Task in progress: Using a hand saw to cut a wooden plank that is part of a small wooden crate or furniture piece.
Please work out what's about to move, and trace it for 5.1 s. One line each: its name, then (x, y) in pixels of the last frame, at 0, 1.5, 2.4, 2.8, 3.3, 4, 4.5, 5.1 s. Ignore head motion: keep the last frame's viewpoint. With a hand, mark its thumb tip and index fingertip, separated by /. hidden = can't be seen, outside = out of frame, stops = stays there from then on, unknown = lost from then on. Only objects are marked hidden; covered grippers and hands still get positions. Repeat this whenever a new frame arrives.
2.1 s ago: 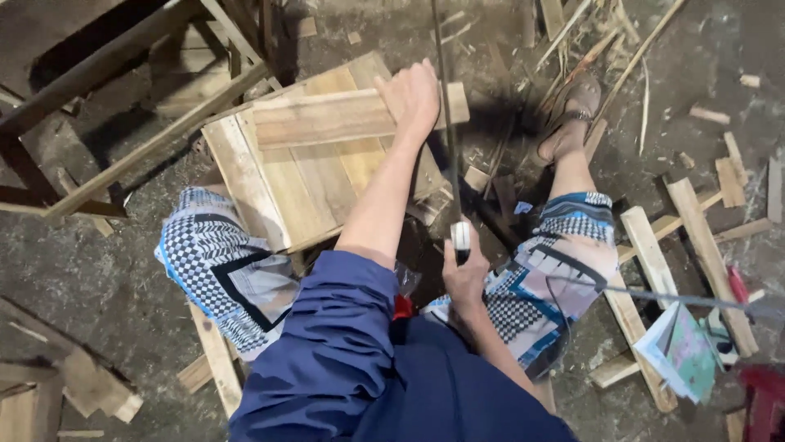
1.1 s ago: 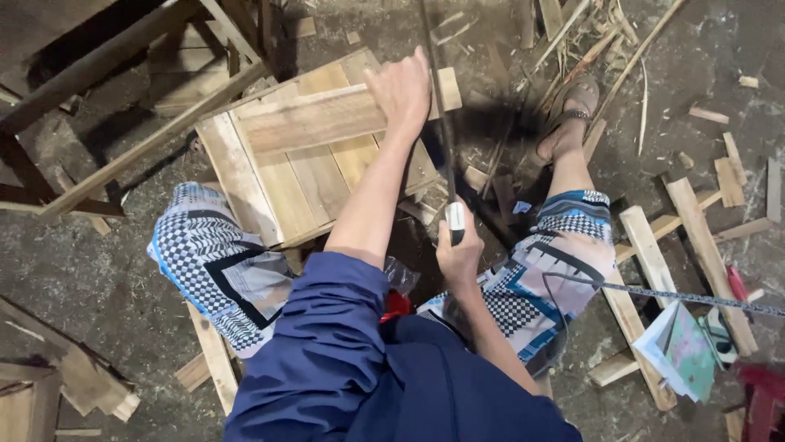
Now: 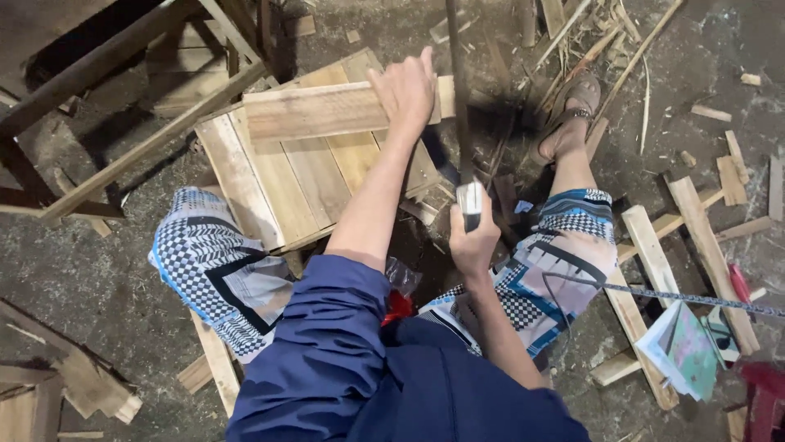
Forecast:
hand saw with white-taped handle: (462, 117) (449, 127) (444, 133) (448, 142) (455, 133) (448, 121) (455, 124) (447, 123)
wide brownish wooden plank: (340, 109) (345, 112) (343, 106) (339, 107) (352, 105) (359, 100) (345, 117) (345, 117)
left hand: (427, 48)/(424, 90) (423, 58)/(421, 90) (420, 52)/(417, 82) (419, 48)/(414, 79) (298, 68)/(290, 61) (288, 109)/(267, 94) (278, 91)/(274, 75) (411, 84)/(407, 87)
right hand: (456, 210)/(476, 184) (447, 232)/(466, 206) (445, 245)/(459, 221) (451, 248)/(464, 220) (456, 251)/(472, 223) (449, 250)/(466, 222) (455, 253)/(469, 235) (449, 257)/(466, 236)

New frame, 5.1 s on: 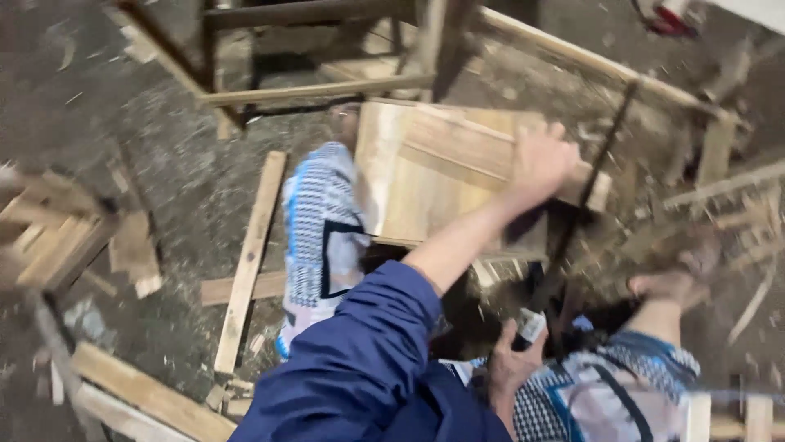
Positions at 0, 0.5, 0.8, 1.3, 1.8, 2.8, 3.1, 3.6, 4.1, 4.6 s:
hand saw with white-taped handle: (583, 209) (565, 238) (567, 245) (567, 227) (559, 235) (571, 221) (569, 229) (587, 210) (592, 204) (584, 226)
left hand: (568, 157)/(561, 158) (570, 158)/(543, 174) (578, 151)/(555, 170) (578, 141)/(554, 165) (576, 139)/(554, 167) (575, 137)/(555, 167) (579, 134)/(557, 164) (592, 144)/(566, 167) (597, 139)/(565, 164) (590, 133)/(562, 163)
right hand: (511, 325)/(536, 315) (512, 332)/(534, 318) (511, 340)/(534, 329) (514, 320)/(541, 307) (504, 336)/(530, 319) (525, 309)/(551, 291) (519, 319)/(546, 303) (539, 276)/(569, 260) (548, 267)/(581, 251) (526, 306)/(563, 289)

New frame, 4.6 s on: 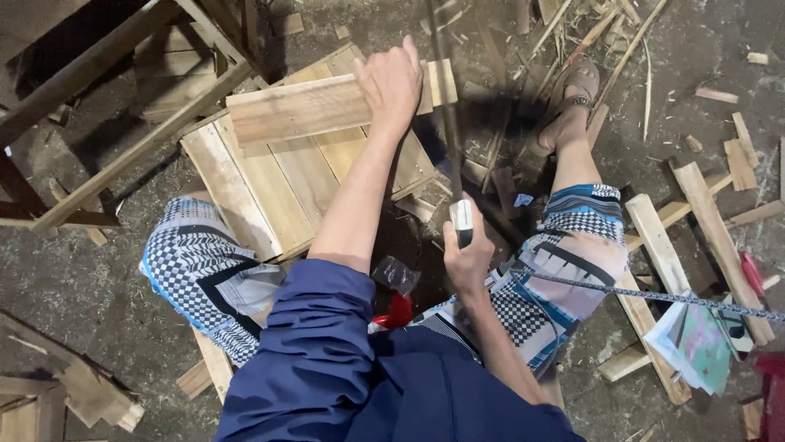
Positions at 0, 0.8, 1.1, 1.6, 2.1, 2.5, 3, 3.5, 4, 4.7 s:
hand saw with white-taped handle: (450, 129) (439, 133) (438, 114) (438, 130) (443, 146) (443, 146) (440, 127) (437, 120) (438, 111) (438, 121)
right hand: (449, 228)/(466, 195) (440, 244)/(456, 212) (438, 200)/(457, 170) (441, 238)/(457, 206) (450, 262)/(466, 234) (450, 263)/(465, 238) (445, 226)/(458, 201) (442, 215)/(457, 189) (438, 201)/(455, 172) (444, 226)/(462, 196)

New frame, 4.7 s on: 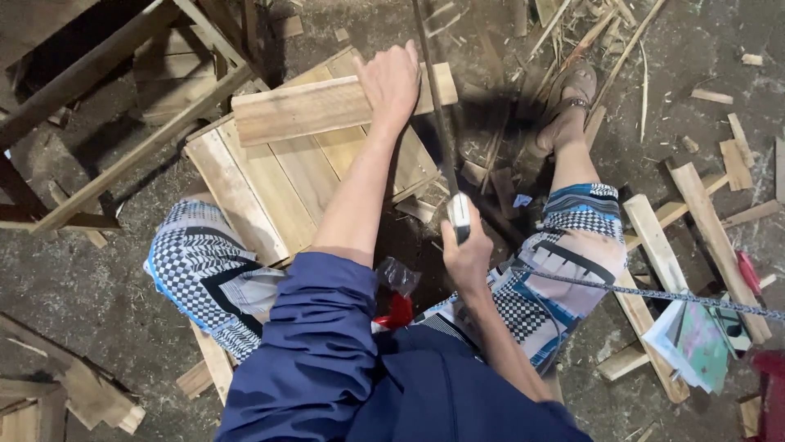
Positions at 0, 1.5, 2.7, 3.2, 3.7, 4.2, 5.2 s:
hand saw with white-taped handle: (440, 123) (445, 118) (446, 155) (450, 123) (454, 133) (460, 127) (437, 142)
wide brownish wooden plank: (331, 106) (341, 96) (336, 109) (340, 113) (302, 123) stops
small slatted wooden crate: (309, 157) (309, 157) (309, 157) (309, 157) (327, 162) (332, 161) (317, 148)
left hand: (409, 43)/(400, 74) (416, 37)/(409, 68) (409, 41)/(406, 74) (416, 42)/(406, 48) (257, 153)/(206, 143) (247, 164)/(206, 152) (209, 137)/(176, 127)
right hand: (446, 227)/(463, 197) (442, 206)/(461, 174) (454, 274)/(469, 249) (446, 221)/(465, 180) (447, 198)/(449, 198) (448, 215)/(450, 199) (423, 228)/(439, 177)

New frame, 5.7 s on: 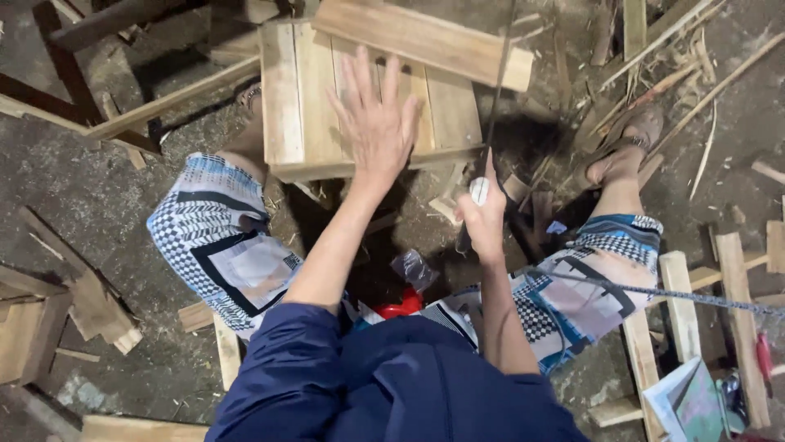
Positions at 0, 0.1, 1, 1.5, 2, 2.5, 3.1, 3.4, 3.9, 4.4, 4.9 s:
hand saw with white-taped handle: (493, 123) (493, 119) (529, 112) (525, 112) (501, 119) (499, 118) (492, 106) (493, 113) (492, 102) (489, 110) (493, 110)
longer pale wooden plank: (518, 70) (518, 70) (504, 80) (508, 73) (523, 54) (527, 43) stops
small slatted wooden crate: (370, 96) (370, 100) (354, 96) stops
left hand: (417, 97)/(393, 55) (418, 103)/(391, 62) (310, 29)/(296, 20) (308, 43)/(297, 39) (390, 32)/(383, 10) (482, 21)/(463, 54) (475, 22)/(459, 58) (474, 17)/(459, 57) (471, 21)/(455, 56) stops
right hand: (464, 202)/(488, 149) (464, 207)/(487, 153) (478, 207)/(498, 159) (478, 210)/(495, 166) (472, 219)/(481, 169) (472, 204)/(487, 189) (477, 195)/(484, 185) (480, 203)/(483, 193) (478, 189)/(485, 181) (472, 221)/(482, 209) (480, 204)/(486, 196)

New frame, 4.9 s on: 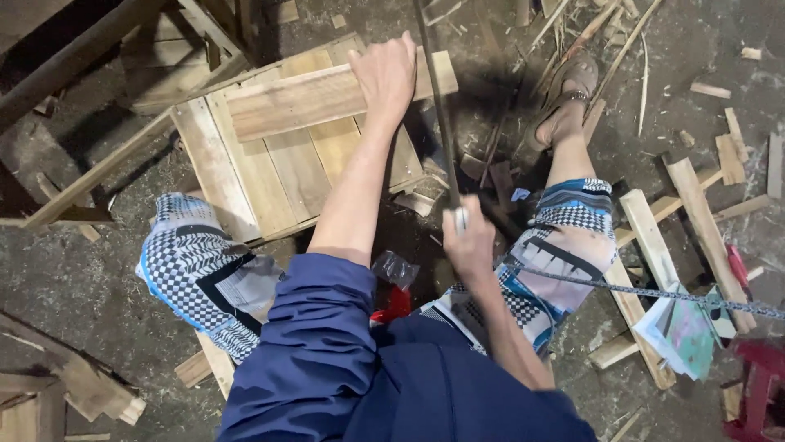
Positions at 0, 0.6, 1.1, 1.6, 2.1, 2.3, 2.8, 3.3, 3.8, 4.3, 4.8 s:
hand saw with white-taped handle: (442, 123) (442, 101) (441, 113) (441, 105) (441, 102) (444, 125) (438, 127) (442, 124) (444, 126) (446, 128) (447, 119)
wide brownish wooden plank: (329, 95) (335, 96) (329, 94) (331, 88) (330, 87) (330, 87) (322, 88) (327, 87) (311, 85) (82, 156) (194, 312)
left hand: (405, 35)/(397, 67) (409, 38)/(400, 68) (405, 37)/(396, 66) (407, 34)/(400, 68) (408, 32)/(398, 63) (410, 28)/(405, 64) (401, 21)/(393, 59) (424, 57)/(399, 33) (392, 15)/(383, 38) (66, 47)/(75, 78) (144, 239)/(160, 256)
right hand: (448, 216)/(453, 208) (443, 170)/(449, 156) (439, 189)/(446, 178) (439, 165)/(448, 154) (439, 161)/(446, 153) (441, 204)/(446, 195) (443, 214)/(448, 200) (444, 215)/(452, 204) (446, 217)/(453, 206) stops

